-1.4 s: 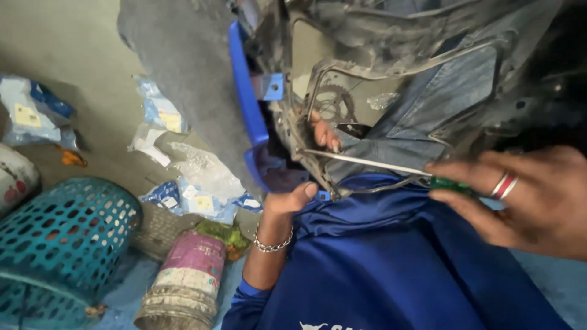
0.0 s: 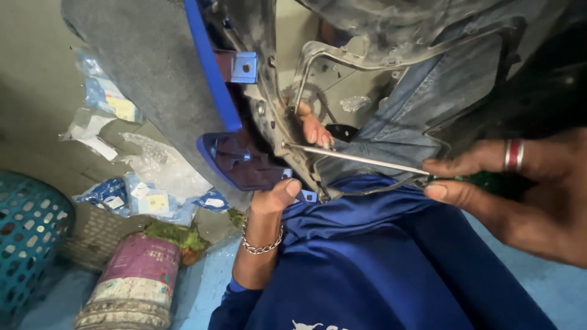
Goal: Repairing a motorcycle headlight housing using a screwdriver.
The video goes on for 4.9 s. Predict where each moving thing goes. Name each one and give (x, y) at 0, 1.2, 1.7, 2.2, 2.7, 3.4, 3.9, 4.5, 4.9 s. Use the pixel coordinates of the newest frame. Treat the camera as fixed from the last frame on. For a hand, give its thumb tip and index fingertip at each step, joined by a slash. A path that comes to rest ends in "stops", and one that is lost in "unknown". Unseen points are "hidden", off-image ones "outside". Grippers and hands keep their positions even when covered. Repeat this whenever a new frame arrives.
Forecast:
blue and black motorcycle headlight housing: (404, 50) (424, 56) (415, 59) (424, 56) (427, 60) (428, 60) (428, 62) (427, 57) (406, 57)
green-handled screwdriver: (408, 170) (407, 136) (417, 139) (410, 140) (417, 139) (412, 141) (414, 140) (411, 134) (390, 129)
left hand: (299, 184)/(302, 109) (312, 131)/(297, 93) (306, 134)/(288, 111) (313, 136)/(295, 95) (320, 139)/(300, 95) (324, 144)/(303, 97) (325, 143)/(304, 98) (317, 144)/(300, 99) (301, 147)/(285, 89)
right hand: (432, 187)/(438, 173) (444, 181)/(438, 137) (451, 177)/(450, 138) (448, 182)/(443, 140) (453, 180)/(452, 141) (451, 178)/(449, 142) (450, 178)/(449, 141) (460, 185)/(438, 149) (435, 170)/(433, 141)

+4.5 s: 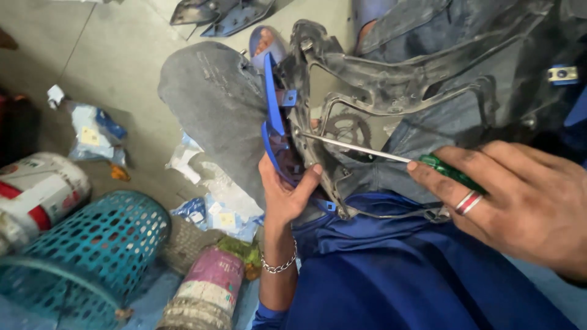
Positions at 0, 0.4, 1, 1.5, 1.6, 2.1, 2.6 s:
blue and black motorcycle headlight housing: (408, 93) (380, 96) (368, 105) (398, 100) (400, 99) (397, 100) (396, 96)
green-handled screwdriver: (394, 158) (378, 154) (393, 168) (413, 227) (414, 228) (412, 228) (406, 227)
left hand: (319, 166)/(305, 130) (303, 168)/(291, 123) (299, 173)/(283, 127) (314, 169)/(309, 121) (313, 168)/(314, 122) (311, 165)/(316, 121) (307, 158)/(315, 116)
right hand: (444, 203)/(414, 170) (420, 190)/(411, 163) (425, 172)/(433, 174) (445, 260)/(442, 246) (443, 257)/(445, 239) (440, 250)/(446, 232) (448, 248)/(429, 234)

